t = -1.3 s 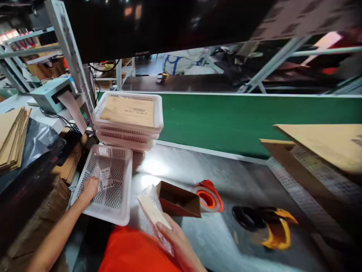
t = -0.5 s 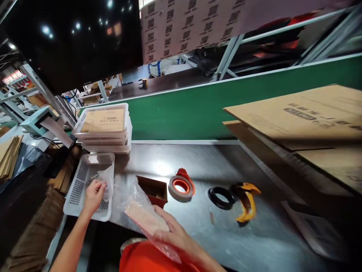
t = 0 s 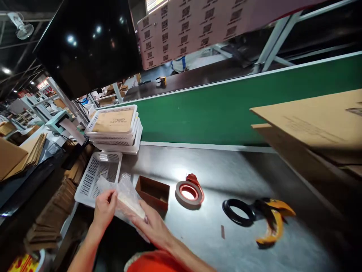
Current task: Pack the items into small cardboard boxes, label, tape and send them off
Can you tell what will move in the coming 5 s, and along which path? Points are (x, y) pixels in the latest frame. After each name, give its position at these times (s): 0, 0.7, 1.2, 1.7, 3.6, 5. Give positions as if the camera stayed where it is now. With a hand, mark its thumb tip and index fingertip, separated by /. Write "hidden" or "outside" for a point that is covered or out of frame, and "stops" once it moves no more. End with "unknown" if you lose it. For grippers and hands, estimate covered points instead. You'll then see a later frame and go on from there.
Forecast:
bubble-wrapped beige item: (129, 204) (136, 196) (127, 187) (121, 189) (138, 191) (123, 207)
small clear plastic bag: (106, 187) (114, 180) hidden hidden hidden hidden
left hand: (116, 192)/(119, 194) (129, 187)/(132, 188) (134, 194)/(138, 195) (123, 200)/(124, 199) (145, 219)/(137, 199) (117, 208)/(119, 194)
right hand: (134, 216)/(131, 202) (139, 208)/(138, 199) (135, 203)/(134, 194) (134, 207)/(133, 198) (145, 205)/(142, 197) (125, 209)/(130, 213)

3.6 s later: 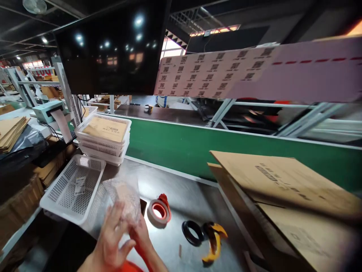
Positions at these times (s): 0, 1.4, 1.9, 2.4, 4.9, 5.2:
bubble-wrapped beige item: (123, 201) (104, 215) (100, 249) (116, 256) hidden hidden
small brown cardboard box: (143, 206) (143, 206) (143, 206) (143, 206) (129, 207) (134, 211)
left hand: (126, 231)/(124, 209) (99, 217)/(100, 201) (103, 230)/(103, 235) (114, 245)/(116, 249) unknown
right hand: (128, 216)/(123, 207) (107, 219)/(111, 223) (105, 244)/(104, 237) (125, 247)/(122, 245) (124, 197)/(127, 201) (123, 198)/(125, 201)

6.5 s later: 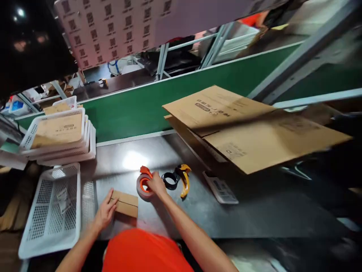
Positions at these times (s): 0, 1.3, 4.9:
small brown cardboard box: (124, 206) (88, 203) (103, 221)
orange tape dispenser: (145, 184) (138, 212) hidden
left hand: (114, 206)/(119, 198) (113, 201)/(115, 206) (62, 207)/(62, 205)
right hand: (149, 181)/(149, 177) (144, 223)/(134, 210) unknown

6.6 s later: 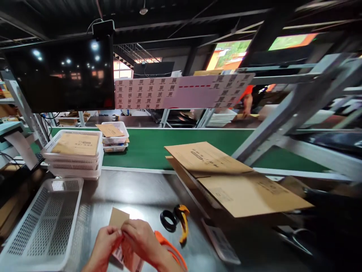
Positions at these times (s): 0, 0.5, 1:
printed shipping label: (128, 253) (117, 245) (111, 256)
right hand: (123, 229)/(121, 234) (119, 230)/(120, 235) (114, 242)/(110, 244)

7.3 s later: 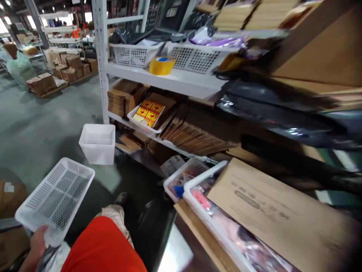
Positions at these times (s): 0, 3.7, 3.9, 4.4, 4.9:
larger printed cardboard box: (277, 215) outside outside outside outside

